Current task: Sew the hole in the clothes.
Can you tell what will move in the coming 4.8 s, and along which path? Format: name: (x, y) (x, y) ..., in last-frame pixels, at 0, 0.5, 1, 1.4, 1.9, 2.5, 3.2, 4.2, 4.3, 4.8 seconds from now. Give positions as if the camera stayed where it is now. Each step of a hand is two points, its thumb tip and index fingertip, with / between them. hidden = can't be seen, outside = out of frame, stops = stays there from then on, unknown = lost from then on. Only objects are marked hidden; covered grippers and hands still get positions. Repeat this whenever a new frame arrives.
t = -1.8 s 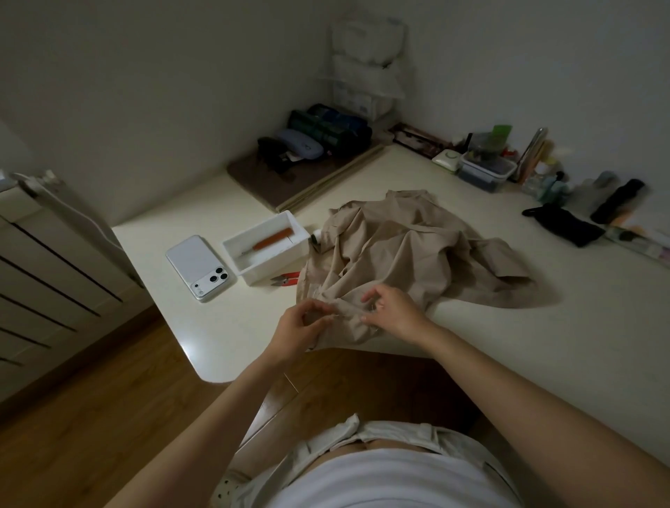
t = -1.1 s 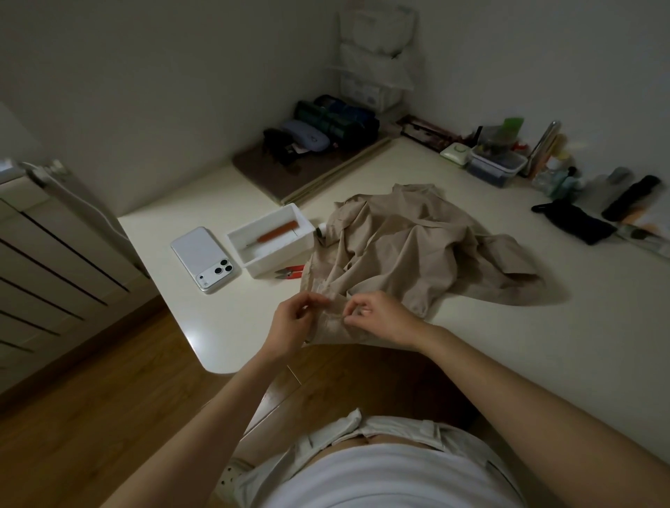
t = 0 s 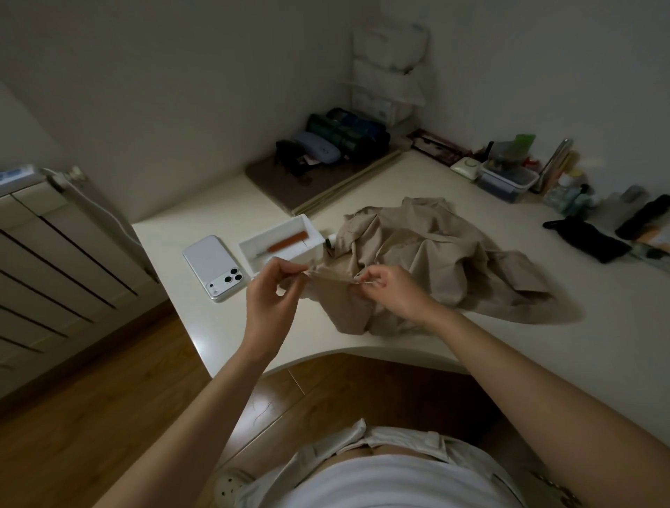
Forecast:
sewing needle with white thread: (363, 282) (354, 287) (356, 290) (364, 278) (373, 283) (338, 299) (341, 284) (336, 268) (341, 282) (347, 279)
left hand: (302, 274)/(306, 272) (278, 274)/(288, 271) (335, 305)/(333, 303) (320, 282)/(324, 284) (314, 277)/(317, 287) (316, 274)/(320, 284) (339, 289)/(331, 275) (338, 285)/(344, 283) (338, 282)/(346, 282) (349, 295)/(355, 298)
right hand: (350, 287)/(351, 287) (344, 290)/(344, 288) (347, 292)/(348, 293) (366, 277)/(364, 295) (379, 271)/(365, 283) (343, 292)/(333, 299) (341, 282)/(338, 288) (340, 283)/(342, 303) (338, 284)/(342, 307) (351, 270)/(344, 273)

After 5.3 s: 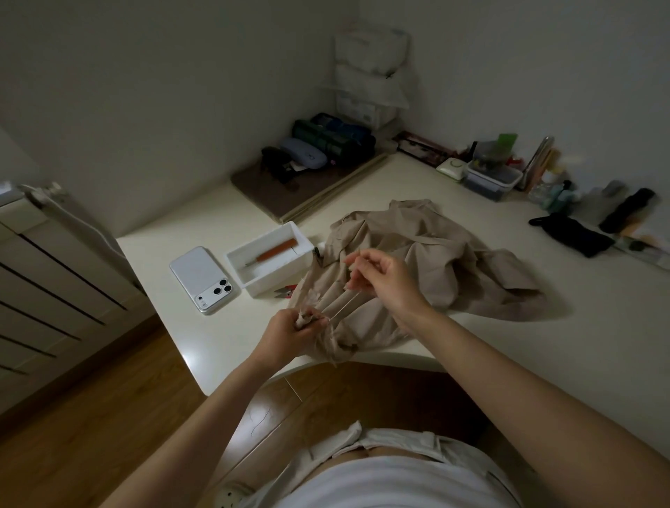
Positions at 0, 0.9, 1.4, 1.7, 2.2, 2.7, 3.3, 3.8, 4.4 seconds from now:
sewing needle with white thread: (350, 265) (338, 317) (352, 287) (348, 322) (431, 281) (341, 332) (373, 305) (333, 303) (336, 317)
right hand: (356, 259)/(342, 261) (336, 317)/(333, 323) (351, 285)/(348, 296) (347, 323)/(344, 328) (409, 291)/(410, 297) (340, 334)/(336, 338) (368, 303)/(368, 306) (339, 298)/(333, 300) (341, 317)/(333, 322)

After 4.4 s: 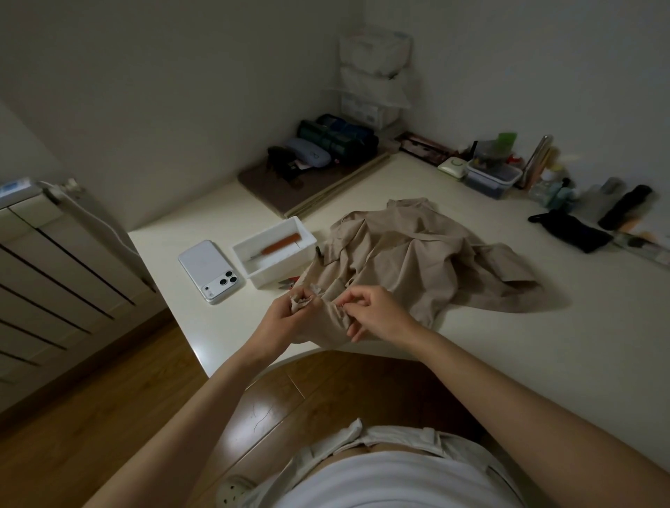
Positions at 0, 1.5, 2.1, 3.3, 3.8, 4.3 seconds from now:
sewing needle with white thread: (336, 304) (346, 300) (346, 292) (340, 262) (383, 267) (342, 288)
left hand: (323, 301)/(320, 307) (328, 299)/(334, 302) (332, 293)/(334, 301) (329, 288)/(333, 291) (322, 281)/(317, 289) (319, 282)/(321, 287)
right hand: (341, 304)/(333, 308) (338, 306)/(324, 302) (337, 297)/(333, 290) (338, 265)/(340, 269) (384, 263)/(375, 273) (336, 289)/(340, 295)

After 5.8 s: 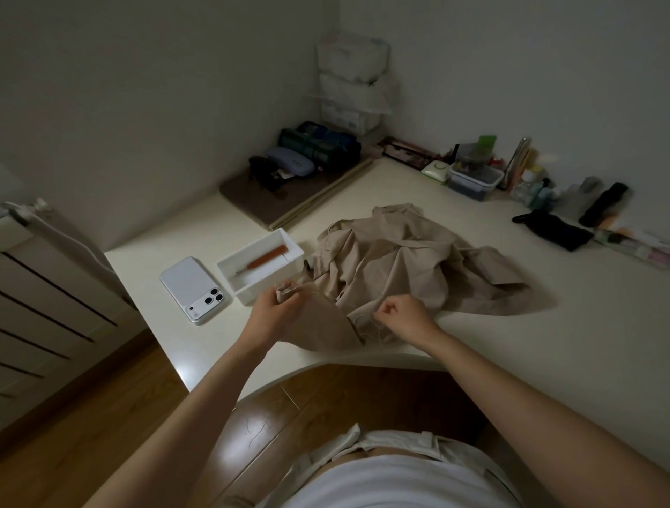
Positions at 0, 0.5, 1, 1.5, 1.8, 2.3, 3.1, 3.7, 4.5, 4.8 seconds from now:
sewing needle with white thread: (376, 313) (342, 296) (346, 290) (338, 291) (336, 305) (326, 283) (324, 286) (329, 281) (330, 289) (328, 290)
left hand: (303, 288)/(310, 291) (310, 285)/(316, 289) (308, 286)/(313, 289) (312, 286)/(314, 289) (310, 283)/(313, 284) (299, 274)/(303, 282) (313, 273)/(315, 283) (322, 291)/(319, 292) (314, 285)/(316, 285) (322, 284)/(328, 284)
right hand: (374, 310)/(378, 320) (343, 297)/(340, 290) (346, 291)/(346, 294) (335, 289)/(339, 297) (328, 307)/(336, 314) (338, 277)/(323, 278) (326, 283)/(322, 290) (327, 286)/(323, 285) (327, 290)/(319, 297) (329, 288)/(323, 297)

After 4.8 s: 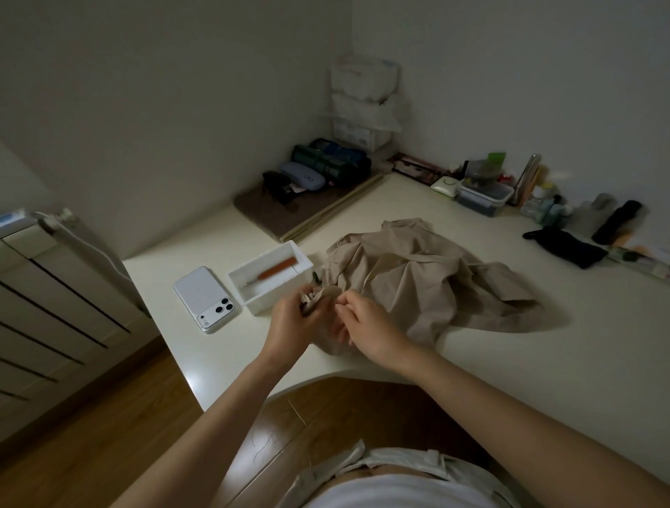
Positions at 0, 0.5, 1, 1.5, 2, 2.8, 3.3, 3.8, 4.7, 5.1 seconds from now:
beige garment: (405, 285) (408, 288) (410, 291) (402, 300) (391, 294) (391, 294) (391, 294) (391, 294) (404, 291) (406, 291)
sewing needle with white thread: (335, 302) (342, 301) (325, 298) (386, 240) (360, 239) (347, 233) (382, 246) (355, 251) (354, 259) (370, 268)
left hand: (329, 295)/(335, 296) (334, 299)/(341, 302) (333, 315)/(336, 317) (323, 343)/(320, 338) (363, 261)/(379, 265) (338, 236)/(344, 246) (320, 258)/(327, 268) (330, 268)/(331, 277) (336, 300)/(331, 304) (333, 296)/(324, 301)
right hand: (335, 300)/(330, 308) (338, 302)/(339, 317) (328, 290)/(322, 297) (381, 240)/(373, 250) (369, 192)/(358, 201) (350, 222)/(338, 237) (384, 240)/(381, 245) (358, 251)/(354, 247) (355, 254)/(350, 267) (371, 261)/(376, 280)

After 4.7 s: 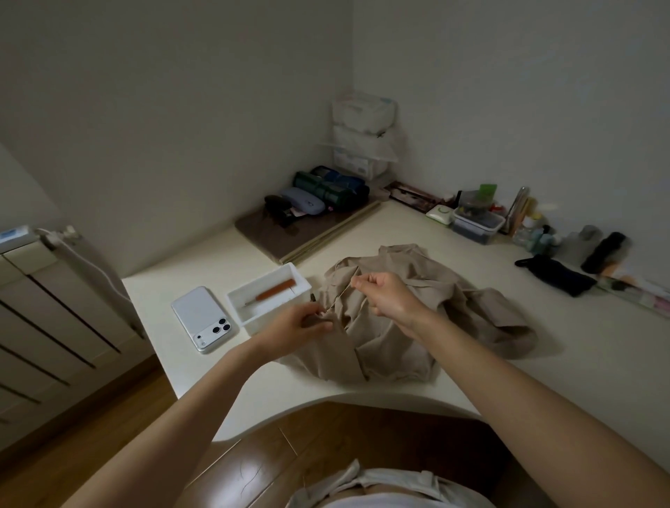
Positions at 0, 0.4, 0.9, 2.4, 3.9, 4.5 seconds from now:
sewing needle with white thread: (352, 283) (367, 291) (367, 295) (370, 287) (337, 316) (328, 319)
left hand: (333, 323)/(329, 326) (331, 318)/(322, 323) (318, 303)/(312, 313) (316, 348)/(312, 347) (314, 321)/(316, 337) (327, 317)/(325, 335)
right hand: (353, 277)/(348, 290) (368, 285)/(373, 303) (367, 288)/(370, 304) (370, 280)/(370, 299) (341, 312)/(333, 320) (333, 314)/(324, 317)

